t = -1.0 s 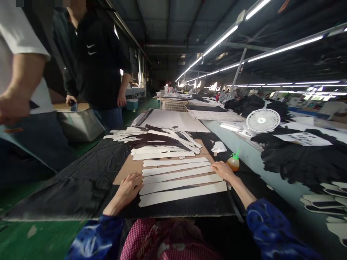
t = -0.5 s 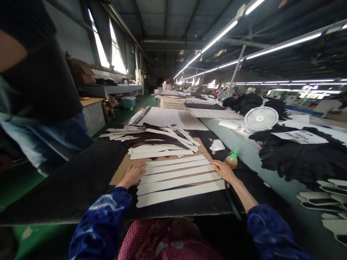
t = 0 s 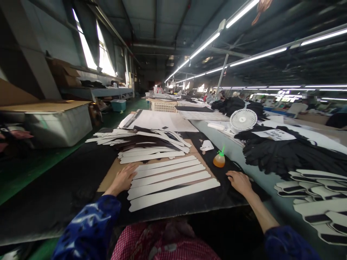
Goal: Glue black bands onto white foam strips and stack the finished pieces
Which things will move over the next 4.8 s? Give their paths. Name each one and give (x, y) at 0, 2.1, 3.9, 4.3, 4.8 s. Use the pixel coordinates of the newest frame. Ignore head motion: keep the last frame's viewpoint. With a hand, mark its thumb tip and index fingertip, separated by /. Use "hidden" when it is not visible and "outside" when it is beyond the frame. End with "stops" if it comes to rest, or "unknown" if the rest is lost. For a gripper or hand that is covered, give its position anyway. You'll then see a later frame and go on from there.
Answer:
amber glue squeeze bottle with green nozzle: (219, 160) (229, 167) (175, 195) (175, 194) (177, 186)
left hand: (135, 171)/(138, 165) (131, 171)/(133, 163) (180, 192)/(167, 174) (176, 197)/(174, 178) (135, 202)/(137, 204)
right hand: (229, 177)/(225, 174) (225, 164)/(228, 164) (184, 191)/(181, 179) (190, 186)/(179, 182) (185, 180)/(180, 175)

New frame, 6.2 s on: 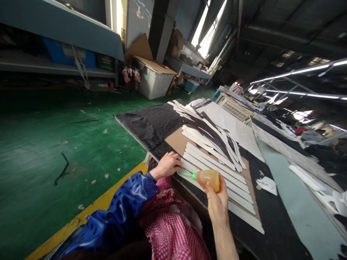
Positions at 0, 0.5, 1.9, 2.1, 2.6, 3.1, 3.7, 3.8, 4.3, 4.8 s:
amber glue squeeze bottle with green nozzle: (207, 179) (208, 180) (210, 186) (212, 187) (219, 193) (238, 208) (237, 208) (229, 201) (245, 215) (258, 226)
right hand: (207, 181)/(217, 173) (206, 182)/(218, 172) (210, 189)/(223, 178) (211, 190)/(224, 180) (219, 195)/(231, 185) (239, 210)/(252, 202) (237, 209)/(249, 201) (229, 203)/(240, 194) (246, 217)/(259, 209) (258, 228)/(273, 222)

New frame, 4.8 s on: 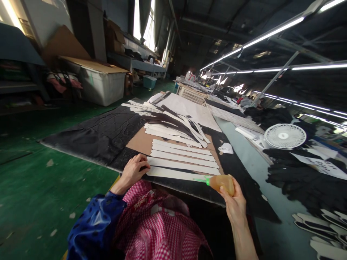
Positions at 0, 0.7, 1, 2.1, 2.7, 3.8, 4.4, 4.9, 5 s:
amber glue squeeze bottle with green nozzle: (221, 184) (231, 187) (237, 190) (233, 191) (230, 190) hidden (255, 197) (207, 169) (194, 164)
right hand: (221, 186)/(230, 175) (231, 189)/(240, 180) (236, 191)/(247, 183) (234, 192)/(239, 186) (229, 191)/(238, 184) unknown

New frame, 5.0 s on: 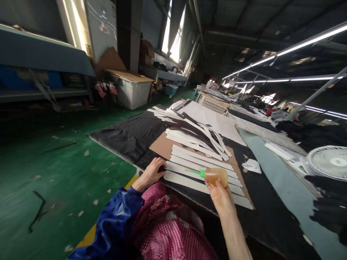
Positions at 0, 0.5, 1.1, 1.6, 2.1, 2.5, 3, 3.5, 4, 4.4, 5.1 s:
amber glue squeeze bottle with green nozzle: (215, 177) (191, 166) (199, 170) (200, 170) (207, 172) (207, 173) (207, 173) (214, 176) (221, 180) (216, 177) (232, 186)
left hand: (164, 172)/(166, 169) (162, 172)/(166, 165) (162, 172)/(166, 168) (167, 168)/(166, 174) (165, 165)/(165, 168) (164, 171)/(168, 172) (168, 162)/(170, 164) stops
right hand: (217, 177)/(216, 173) (190, 166)/(196, 159) (198, 171)/(206, 163) (198, 171)/(206, 163) (206, 174)/(214, 166) (207, 174)/(213, 167) (207, 175)/(213, 167) (212, 177)/(221, 169) (219, 180)/(227, 172) (214, 179)/(223, 170) (230, 187)/(240, 179)

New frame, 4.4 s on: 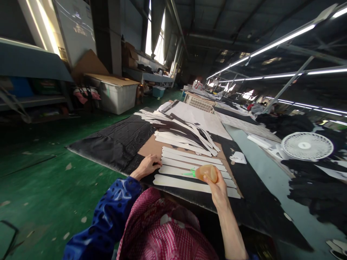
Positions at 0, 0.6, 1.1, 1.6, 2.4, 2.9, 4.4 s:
amber glue squeeze bottle with green nozzle: (206, 173) (221, 179) (232, 183) (239, 188) (252, 194) (260, 197) (215, 166)
right hand: (204, 175)/(212, 165) (219, 180)/(228, 172) (230, 184)/(239, 177) (238, 188)/(247, 182) (250, 193)/(261, 190) (258, 196)/(271, 195) (215, 166)/(216, 162)

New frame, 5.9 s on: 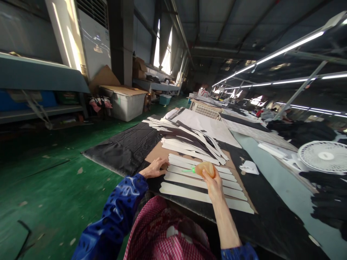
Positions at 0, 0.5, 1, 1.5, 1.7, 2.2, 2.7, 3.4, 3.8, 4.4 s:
amber glue squeeze bottle with green nozzle: (204, 170) (192, 166) (208, 172) (198, 169) (203, 171) (215, 175) (219, 176) (222, 177) (228, 180) (238, 184)
right hand: (203, 169)/(210, 164) (190, 166)/(196, 160) (206, 172)/(214, 166) (196, 170)/(203, 162) (201, 171)/(208, 164) (214, 175)/(221, 168) (218, 175)/(225, 169) (220, 176)/(227, 170) unknown

